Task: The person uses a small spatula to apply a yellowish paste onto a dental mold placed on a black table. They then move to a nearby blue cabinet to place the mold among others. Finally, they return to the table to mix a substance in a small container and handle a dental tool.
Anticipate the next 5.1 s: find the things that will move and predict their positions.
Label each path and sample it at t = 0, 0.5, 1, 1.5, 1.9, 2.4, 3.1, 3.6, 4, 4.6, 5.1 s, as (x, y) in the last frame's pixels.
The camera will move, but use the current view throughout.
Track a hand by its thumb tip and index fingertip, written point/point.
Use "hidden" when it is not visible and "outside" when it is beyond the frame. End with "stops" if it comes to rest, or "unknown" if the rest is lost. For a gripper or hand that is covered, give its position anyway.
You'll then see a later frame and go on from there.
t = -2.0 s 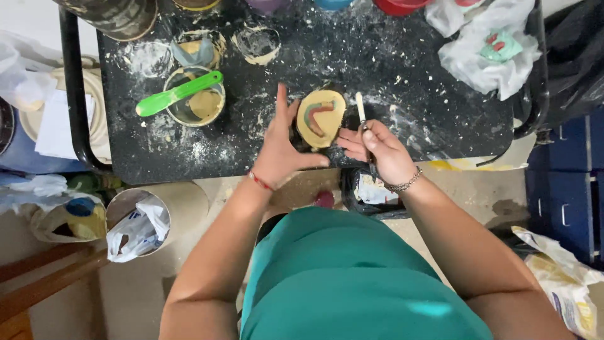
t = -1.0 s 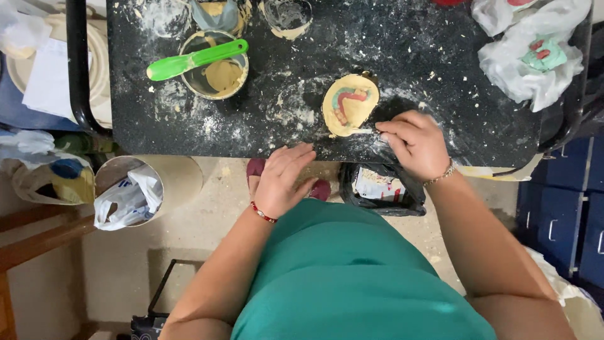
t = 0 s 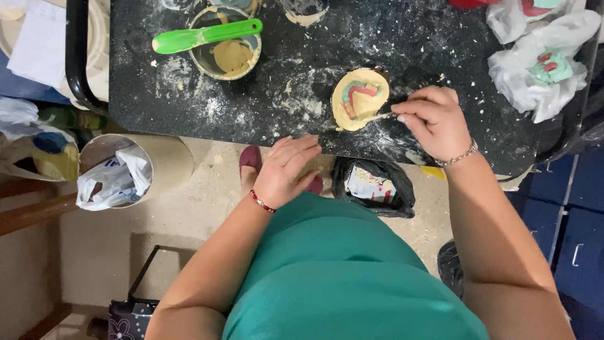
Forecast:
small metal spatula: (389, 115) (390, 115) (386, 113) (386, 112) (387, 113) (393, 105) (403, 114) (414, 104) (392, 137) (262, 60) (268, 57)
left hand: (320, 168)/(322, 147) (320, 169)/(322, 148) (319, 170)/(322, 149) (318, 169)/(322, 148) (320, 169)/(323, 149) (319, 170)/(323, 150) (319, 169)/(323, 149) (318, 170)/(322, 152) (318, 171)/(321, 149) (263, 65)/outside (267, 65)/outside
right hand: (399, 115)/(396, 109) (401, 115)/(398, 109) (398, 113)/(393, 108) (399, 111)/(394, 106) (401, 112)/(396, 108) (407, 107)/(401, 103) (417, 116)/(411, 112) (421, 112)/(421, 100) (404, 142)/(400, 130) (293, 78)/(274, 61) (281, 56)/(282, 60)

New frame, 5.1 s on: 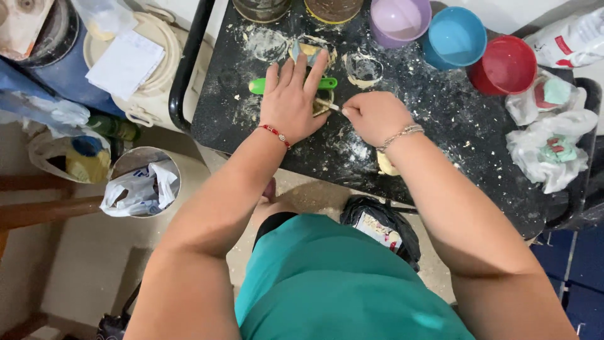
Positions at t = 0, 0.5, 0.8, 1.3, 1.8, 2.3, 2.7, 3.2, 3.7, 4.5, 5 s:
dental mold in yellow plaster: (388, 163) (388, 163) (402, 149) (402, 159) (396, 159) stops
small metal spatula: (336, 108) (469, 154) (433, 170) (451, 128) (441, 162) (439, 171) (436, 173) (438, 176) (445, 174) (425, 184) (429, 190)
left hand: (330, 113)/(323, 53) (369, 179)/(395, 114) (397, 197)/(396, 108) (388, 249)/(377, 168) (371, 187)/(382, 127) (371, 182)/(377, 127) (369, 180)/(378, 128) (372, 180)/(380, 128) (372, 180)/(379, 128) (369, 178)/(378, 129) (368, 176)/(377, 129)
right hand: (348, 109)/(344, 112) (469, 159)/(452, 166) (438, 172)/(423, 175) (453, 131)/(440, 137) (446, 167)/(445, 161) (447, 179)/(445, 172) (442, 183)/(441, 177) (444, 185)/(444, 179) (451, 181)/(450, 174) (430, 190)/(428, 182) (436, 198)/(435, 190)

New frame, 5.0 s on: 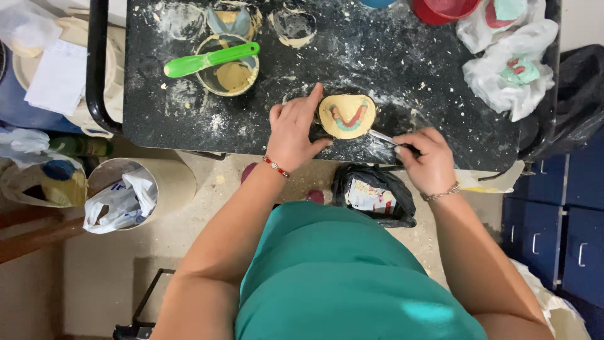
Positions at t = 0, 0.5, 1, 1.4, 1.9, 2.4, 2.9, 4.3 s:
small metal spatula: (391, 141) (290, 76) (304, 79) (317, 81) (363, 144) (371, 149) (357, 145) (374, 140)
left hand: (326, 140)/(317, 87) (241, 121)/(214, 71) (243, 99)/(217, 19) (257, 114)/(219, 46) (317, 161)/(318, 148) stops
right hand: (400, 148)/(397, 140) (311, 76)/(300, 74) (286, 79)/(286, 82) (331, 85)/(325, 75) (373, 151)/(366, 145) (382, 156)/(376, 150) (366, 153)/(359, 145) (386, 145)/(378, 139)

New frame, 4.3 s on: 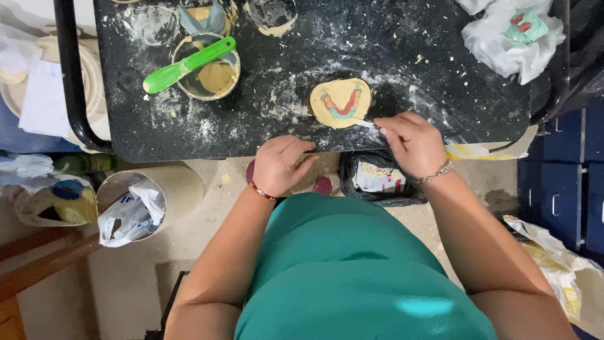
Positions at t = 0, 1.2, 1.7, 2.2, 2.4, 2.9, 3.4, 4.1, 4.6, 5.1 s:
dental mold in yellow plaster: (340, 102) (340, 102) (340, 102) (340, 102) (340, 102) (340, 102) (343, 102) (351, 96) stops
small metal spatula: (373, 126) (376, 113) (379, 111) (382, 109) (386, 107) (396, 92) (387, 119) (375, 125) (368, 133) (379, 124)
left hand: (313, 154)/(313, 145) (313, 154)/(312, 146) (312, 154)/(313, 145) (313, 155)/(312, 146) (313, 155)/(312, 146) (313, 146)/(306, 123) (332, 132)/(317, 64) (328, 148)/(310, 99) (307, 161)/(310, 144) (307, 157)/(309, 148)
right hand: (386, 129)/(377, 124) (390, 113)/(383, 111) (393, 110)/(387, 108) (395, 108)/(390, 104) (400, 106)/(393, 102) (409, 96)/(402, 89) (400, 125)/(392, 118) (384, 128)/(378, 121) (382, 136)/(374, 132) (392, 130)/(386, 124)

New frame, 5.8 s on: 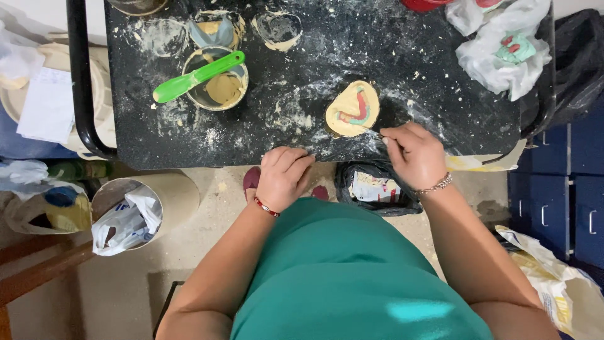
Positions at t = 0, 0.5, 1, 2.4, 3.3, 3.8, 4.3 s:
small metal spatula: (380, 135) (389, 131) (392, 130) (361, 143) (273, 85) (298, 90) (256, 89)
left hand: (312, 166)/(314, 158) (311, 166)/(313, 159) (310, 167)/(312, 159) (310, 169)/(313, 161) (250, 98)/(203, 25) (250, 89)/(196, 20) (254, 96)/(210, 25)
right hand: (387, 139)/(382, 135) (400, 136)/(394, 129) (401, 132)/(396, 128) (369, 152)/(365, 145) (279, 92)/(270, 84) (304, 91)/(304, 91) (269, 100)/(261, 93)

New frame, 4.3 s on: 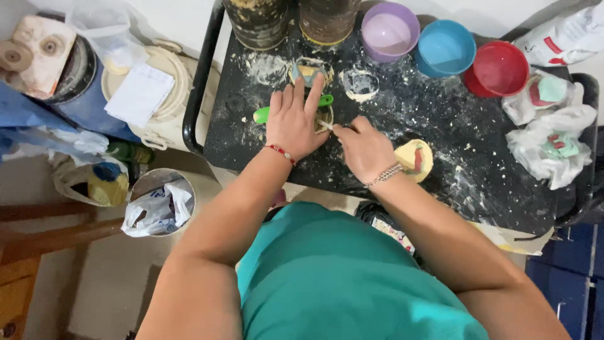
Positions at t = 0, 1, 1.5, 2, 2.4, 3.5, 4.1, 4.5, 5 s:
dental mold in yellow plaster: (413, 161) (413, 161) (422, 160) (460, 228) outside outside outside outside outside
small metal spatula: (332, 127) (459, 148) (498, 173) (498, 173) hidden hidden hidden hidden hidden
left hand: (329, 133)/(318, 74) (384, 189)/(389, 125) (413, 181)/(433, 126) (432, 242)/(497, 206) outside outside outside outside outside
right hand: (341, 139)/(335, 132) (464, 159)/(467, 150) (486, 233)/(508, 217) outside outside outside outside outside outside

